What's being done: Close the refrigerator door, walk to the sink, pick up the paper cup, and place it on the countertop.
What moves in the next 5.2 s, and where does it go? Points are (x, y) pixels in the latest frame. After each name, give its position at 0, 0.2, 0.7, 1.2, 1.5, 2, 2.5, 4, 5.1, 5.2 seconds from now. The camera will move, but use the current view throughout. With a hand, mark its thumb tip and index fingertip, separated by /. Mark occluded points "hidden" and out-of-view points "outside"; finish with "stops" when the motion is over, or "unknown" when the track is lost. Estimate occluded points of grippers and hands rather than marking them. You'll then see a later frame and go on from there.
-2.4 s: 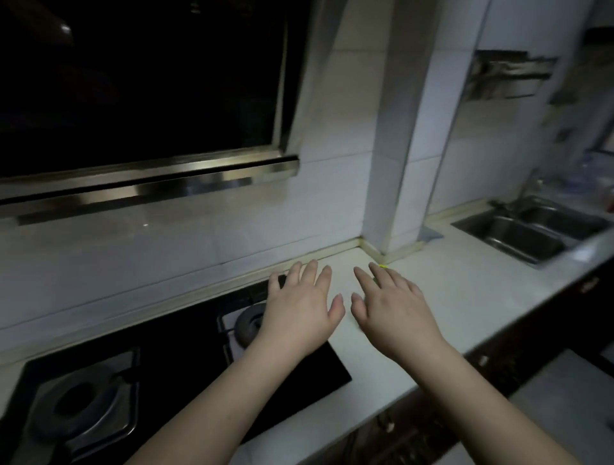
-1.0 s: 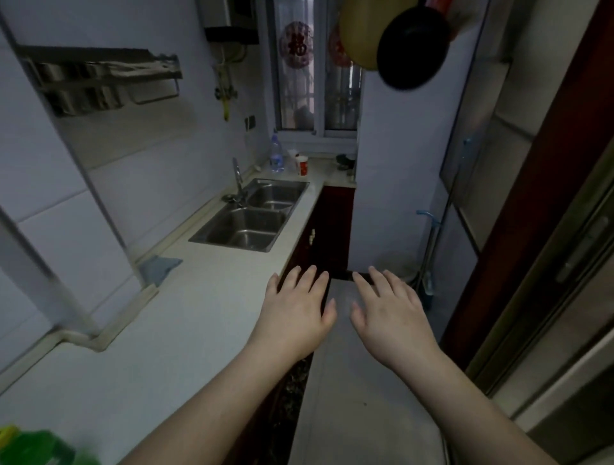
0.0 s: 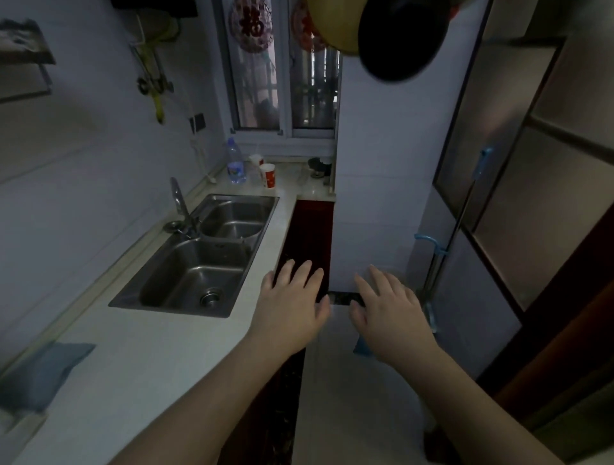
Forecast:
red and white paper cup: (269, 175) (269, 175) (269, 175) (269, 175) (269, 175) (269, 175) (269, 175) (266, 174) (259, 172) (257, 172)
left hand: (327, 293)/(321, 262) (342, 254)/(335, 231) (340, 204)/(332, 189) (309, 172)/(302, 168) (298, 165)/(291, 167) (297, 151)/(289, 151) (284, 149)/(276, 151) (266, 168)/(263, 177) (250, 177)/(259, 180) (250, 176)/(258, 177)
right hand: (351, 300)/(355, 268) (364, 256)/(366, 232) (362, 198)/(355, 189) (321, 173)/(320, 170) (307, 166)/(309, 167) (302, 152)/(299, 148) (287, 153)/(285, 146) (264, 169)/(261, 162) (258, 159)/(253, 152) (256, 160)/(252, 152)

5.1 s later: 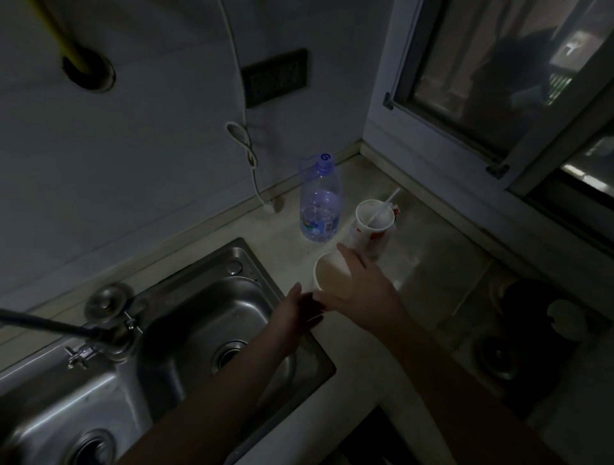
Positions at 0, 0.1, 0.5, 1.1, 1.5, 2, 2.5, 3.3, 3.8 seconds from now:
red and white paper cup: (333, 279) (325, 281) (274, 293) (140, 396) outside outside outside outside outside
left hand: (298, 285)/(322, 297) (298, 287)/(317, 297) (258, 302)/(269, 303) (118, 416)/(147, 401) outside outside outside outside outside
right hand: (316, 293)/(334, 245) (306, 299)/(333, 243) (260, 330)/(271, 251) outside/(103, 362) outside unknown

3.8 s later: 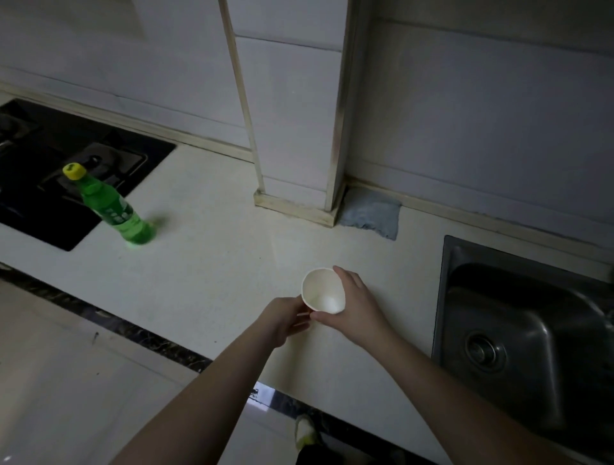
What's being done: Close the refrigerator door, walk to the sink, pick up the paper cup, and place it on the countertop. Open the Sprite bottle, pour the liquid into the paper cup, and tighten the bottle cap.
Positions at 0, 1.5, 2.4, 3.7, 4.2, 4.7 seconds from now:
left hand: (312, 301)/(313, 307) (316, 326)/(296, 302) (208, 385)/(195, 330) (69, 294)/(64, 269) (80, 249)/(74, 230) (97, 236)/(92, 223)
right hand: (310, 313)/(335, 263) (352, 331)/(352, 295) (246, 367)/(248, 317) (85, 278)/(96, 242) (85, 233)/(94, 205) (69, 185)/(93, 168)

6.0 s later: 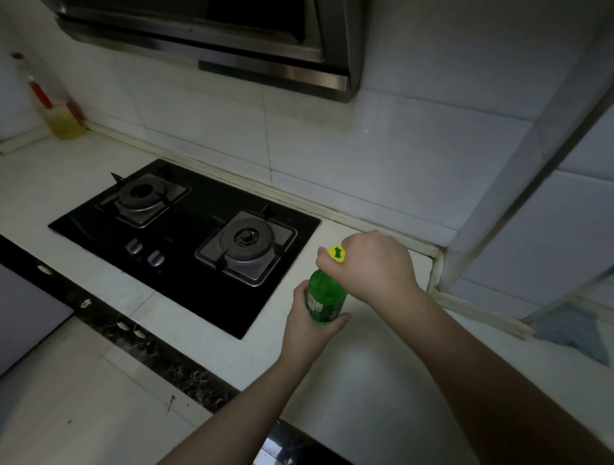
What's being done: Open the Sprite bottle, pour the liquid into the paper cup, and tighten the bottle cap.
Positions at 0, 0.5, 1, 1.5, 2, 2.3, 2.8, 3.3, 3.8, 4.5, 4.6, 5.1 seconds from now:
green Sprite bottle: (325, 299) (348, 318) (353, 318) (367, 315) (392, 320) (421, 331) (497, 392) outside outside (580, 464) (574, 463) (554, 451)
yellow bottle cap: (337, 254) (363, 266) (389, 271) (403, 262) (444, 271) (484, 286) outside outside outside outside outside outside
left hand: (347, 317)/(319, 283) (365, 345)/(351, 307) (366, 349)/(362, 316) (382, 345)/(368, 308) (407, 354)/(387, 317) (434, 364)/(417, 326) (519, 448)/(518, 395) outside outside outside outside/(594, 460) outside/(568, 455)
right hand: (321, 246)/(357, 266) (343, 254)/(386, 277) (363, 270)/(402, 275) (383, 249)/(422, 275) (422, 253)/(462, 288) (466, 265)/(509, 309) (589, 354)/outside outside outside outside outside outside

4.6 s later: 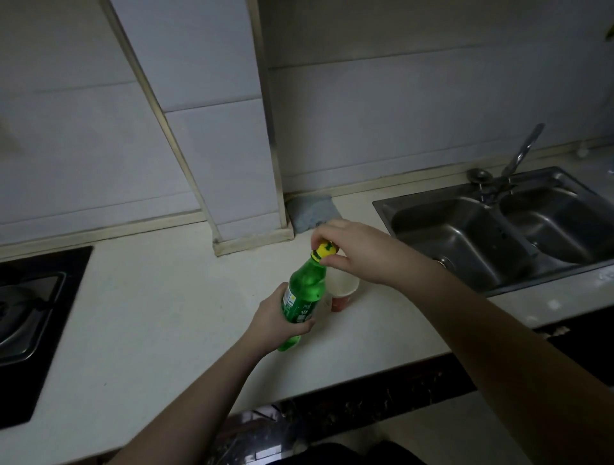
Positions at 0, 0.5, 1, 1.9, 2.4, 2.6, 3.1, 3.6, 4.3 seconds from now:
green Sprite bottle: (301, 300) (301, 299) (304, 311) (299, 318) stops
yellow bottle cap: (327, 250) (347, 232) (353, 250) (352, 257) stops
left hand: (313, 323)/(301, 291) (313, 321)/(297, 298) (310, 335)/(295, 312) (303, 341)/(289, 317) (302, 344)/(288, 319) (301, 345)/(287, 320) stops
right hand: (320, 260)/(312, 249) (344, 242)/(338, 228) (350, 257)/(346, 250) (351, 260)/(347, 256) stops

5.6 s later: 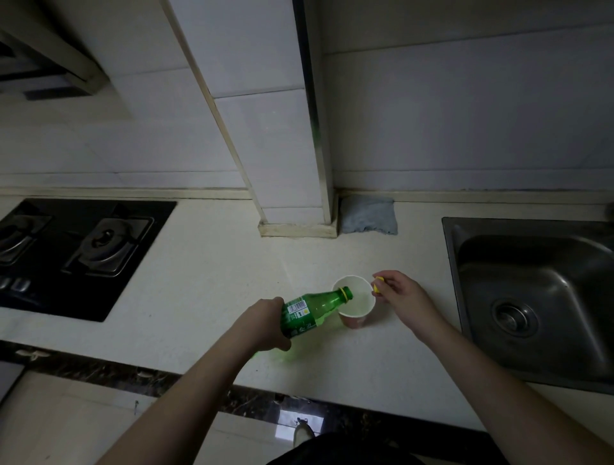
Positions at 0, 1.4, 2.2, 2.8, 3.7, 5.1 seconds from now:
green Sprite bottle: (298, 317) (298, 317) (297, 320) (299, 312) (290, 301) (264, 308)
yellow bottle cap: (379, 282) (379, 283) (378, 283) (356, 270) (325, 265) (289, 277)
left hand: (287, 343)/(283, 314) (288, 342)/(283, 313) (292, 345)/(287, 317) (300, 340)/(297, 311) (289, 329)/(291, 301) (264, 335)/(268, 304)
right hand: (376, 283)/(373, 278) (375, 285)/(374, 280) (374, 286)/(373, 279) (352, 282)/(351, 263) (323, 246)/(348, 281) (284, 283)/(289, 271)

